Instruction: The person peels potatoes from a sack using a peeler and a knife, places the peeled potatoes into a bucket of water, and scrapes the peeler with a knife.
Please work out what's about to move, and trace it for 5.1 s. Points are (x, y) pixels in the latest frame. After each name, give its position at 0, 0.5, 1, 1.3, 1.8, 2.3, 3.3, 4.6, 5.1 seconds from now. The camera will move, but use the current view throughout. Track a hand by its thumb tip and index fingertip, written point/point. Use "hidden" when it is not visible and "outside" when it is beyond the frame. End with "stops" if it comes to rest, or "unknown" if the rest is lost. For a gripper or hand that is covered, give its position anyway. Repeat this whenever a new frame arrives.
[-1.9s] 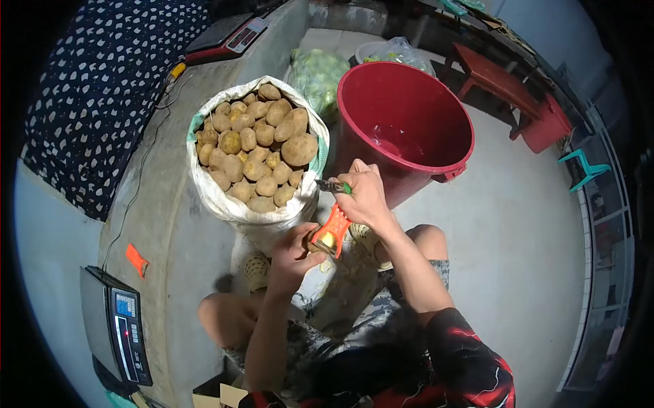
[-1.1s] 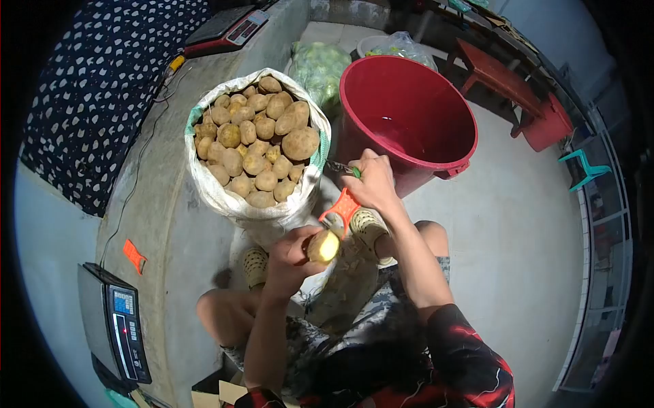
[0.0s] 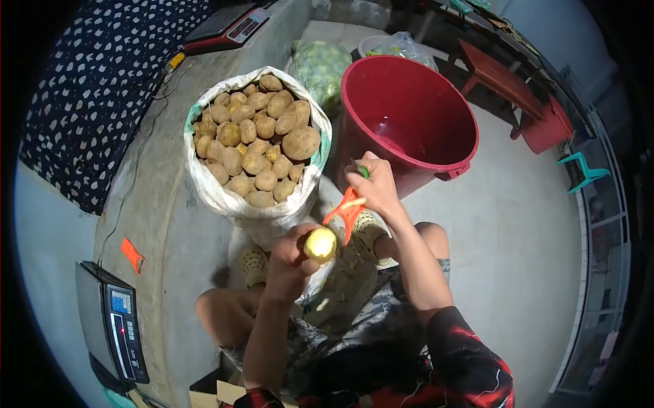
orange peeler: (346, 212) (340, 225) (342, 208) (339, 211) (337, 226) (347, 203) (344, 210) (345, 231) (345, 219)
green-handled knife: (360, 169) (350, 180) (353, 170) (351, 171) (349, 183) (362, 168) (360, 171) (362, 185) (358, 176)
left hand: (319, 265)/(320, 228) (323, 256)/(312, 224) (317, 258)/(313, 225) (323, 260)/(318, 227) (323, 259)/(310, 224) (322, 275)/(319, 232) (323, 267)/(314, 227) (333, 268)/(325, 226) (331, 269)/(322, 229)
right hand: (348, 178)/(356, 182) (340, 187)/(351, 184) (343, 176)/(350, 180) (342, 179)/(350, 182) (335, 189)/(348, 188) (349, 175)/(359, 179) (348, 175)/(362, 174) (349, 191)/(357, 187) (351, 180)/(362, 180)

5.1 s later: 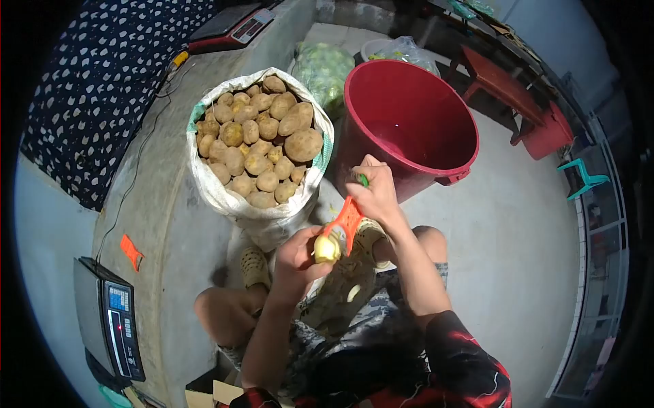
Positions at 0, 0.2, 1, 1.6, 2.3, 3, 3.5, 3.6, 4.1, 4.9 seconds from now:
orange peeler: (346, 221) (352, 217) (344, 232) (352, 218) (353, 215) (354, 216) (344, 237) (348, 223) (351, 215) (350, 210)
green-handled knife: (360, 178) (368, 175) (361, 187) (370, 176) (371, 173) (371, 174) (362, 195) (364, 180) (373, 174) (369, 171)
left hand: (332, 270)/(324, 230) (327, 271)/(324, 229) (333, 269)/(325, 230) (323, 272)/(325, 231) (330, 280)/(329, 237) (332, 278)/(328, 238) (326, 269)/(321, 230) (326, 270)/(321, 230) (308, 264)/(316, 227) (309, 272)/(322, 234)

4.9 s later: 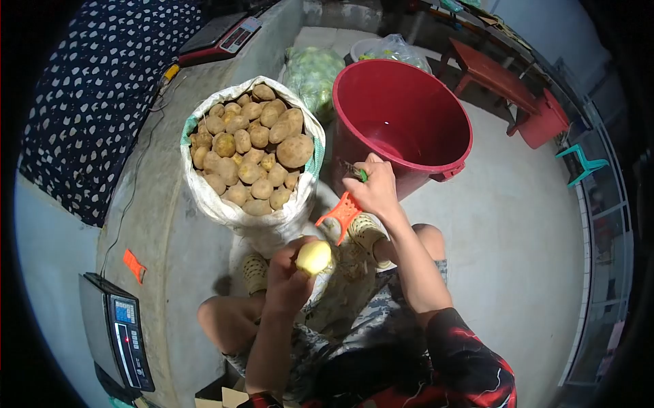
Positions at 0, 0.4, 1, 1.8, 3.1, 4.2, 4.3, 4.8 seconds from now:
orange peeler: (342, 213) (332, 241) (322, 233) (322, 232) (333, 221) (336, 227) (334, 225) (335, 221)
green-handled knife: (359, 173) (354, 200) (337, 192) (335, 192) (355, 180) stops
potato: (314, 257) (308, 248) (292, 257) (300, 262) (307, 264) (304, 256) (296, 247) (307, 264)
left hand: (302, 276)/(315, 239) (302, 263)/(306, 232) (285, 243)/(293, 244) (288, 252)/(293, 249) (290, 246)/(304, 250) (288, 242)/(308, 246) (282, 234)/(299, 235) (292, 246)/(305, 255)
right hand: (348, 182)/(358, 178) (342, 203)/(352, 193) (322, 198)/(330, 195) (322, 201)/(330, 195) (340, 188)/(346, 187) (337, 190)/(347, 192) (336, 188)/(346, 190) (340, 186)/(351, 189)

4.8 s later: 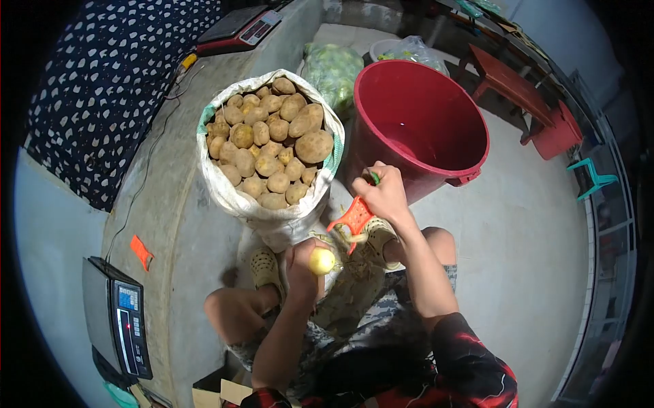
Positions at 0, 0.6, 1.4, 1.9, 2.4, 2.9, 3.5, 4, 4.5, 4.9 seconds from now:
orange peeler: (353, 219) (348, 220) (345, 249) (361, 216) (406, 196) (443, 190) (440, 193) (410, 199) (361, 214) (342, 217)
green-handled knife: (372, 176) (370, 180) (363, 204) (376, 175) (431, 166) (461, 166) (464, 166) (432, 170) (378, 177) (358, 178)
potato: (322, 261) (316, 259) (331, 263) (331, 265) (343, 215) (421, 136) hidden hidden hidden hidden
potato: (268, 165) (268, 165) (268, 165) (268, 165) (268, 165) (268, 165) (274, 163) (280, 161) (334, 219) (320, 229)
left hand: (308, 241)/(320, 251) (310, 239)/(319, 251) (317, 241)/(325, 248) (317, 244)/(330, 259) (324, 211)/(345, 212) (424, 143)/(422, 129) (321, 148)/(317, 138) (273, 157)/(273, 152) (338, 235)/(331, 201) (320, 232)/(318, 211)
right hand: (359, 184)/(370, 188) (356, 188)/(365, 186) (351, 205)/(364, 202) (367, 181)/(379, 181) (419, 164)/(426, 177) (452, 162)/(447, 172) (452, 163)/(452, 176) (422, 168)/(427, 180) (366, 174)/(372, 183) (348, 171)/(358, 184)

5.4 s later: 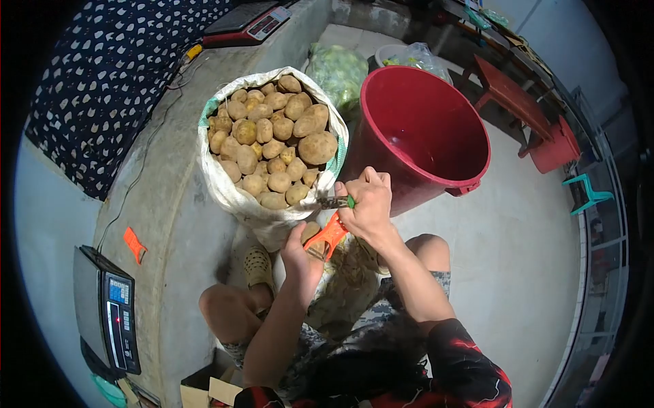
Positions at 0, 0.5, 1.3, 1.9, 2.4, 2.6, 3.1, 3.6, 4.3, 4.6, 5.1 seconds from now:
orange peeler: (330, 236) (332, 240) (334, 241) (332, 243) (334, 239) (362, 210) (351, 222) (348, 230) (344, 228) (332, 230) (333, 236)
green-handled knife: (344, 202) (346, 206) (349, 207) (348, 216) (349, 207) (381, 176) (370, 187) (366, 192) (355, 188) (346, 196) (343, 199)
potato: (314, 237) (318, 241) (316, 241) (319, 247) (319, 249) (322, 253) (319, 250) (316, 247) (321, 245) (312, 239) (318, 246)
left hand: (302, 222)/(305, 220) (315, 225)/(319, 226) (313, 226)/(323, 226) (311, 228)/(322, 228) (315, 229)/(321, 233) (324, 236)/(329, 241) (310, 229)/(319, 231) (305, 228)/(316, 229) (309, 225)/(317, 228) (298, 222)/(311, 222) (304, 225)/(311, 224)
right hand: (337, 188)/(349, 200) (348, 196)/(348, 194) (347, 195)/(356, 203) (353, 202)/(353, 200) (347, 193)/(353, 198) (376, 176)/(377, 176) (361, 186)/(362, 185) (354, 185)/(366, 193) (351, 188)/(360, 191) (345, 192)/(355, 193) (335, 188)/(348, 196)

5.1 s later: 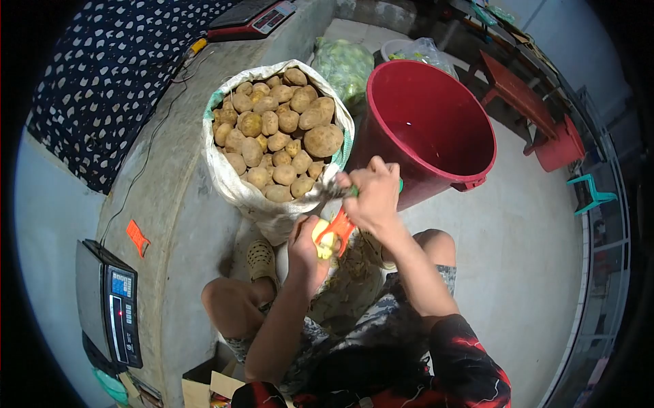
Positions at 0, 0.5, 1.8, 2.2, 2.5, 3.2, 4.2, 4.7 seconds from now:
orange peeler: (338, 228) (350, 221) (346, 228) (333, 242) (364, 200) (343, 236) (337, 245) (335, 246)
green-handled knife: (348, 192) (361, 184) (355, 189) (343, 212) (384, 169) (356, 202) (345, 214) (342, 217)
potato: (323, 239) (328, 249) (328, 250) (323, 242) (329, 256) (322, 241) (321, 243) (323, 247)
left hand: (309, 218)/(316, 216) (322, 223)/(333, 227) (318, 224)/(330, 227) (314, 219)/(327, 217) (330, 231)/(340, 235) (315, 222)/(327, 223) (310, 219)/(319, 218) (309, 219)/(319, 217)
right hand: (341, 180)/(354, 188) (355, 175)/(366, 183) (352, 181)/(359, 184) (341, 193)/(353, 200) (381, 168)/(379, 161) (351, 191)/(359, 198) (342, 200)/(353, 207) (340, 202)/(351, 204)

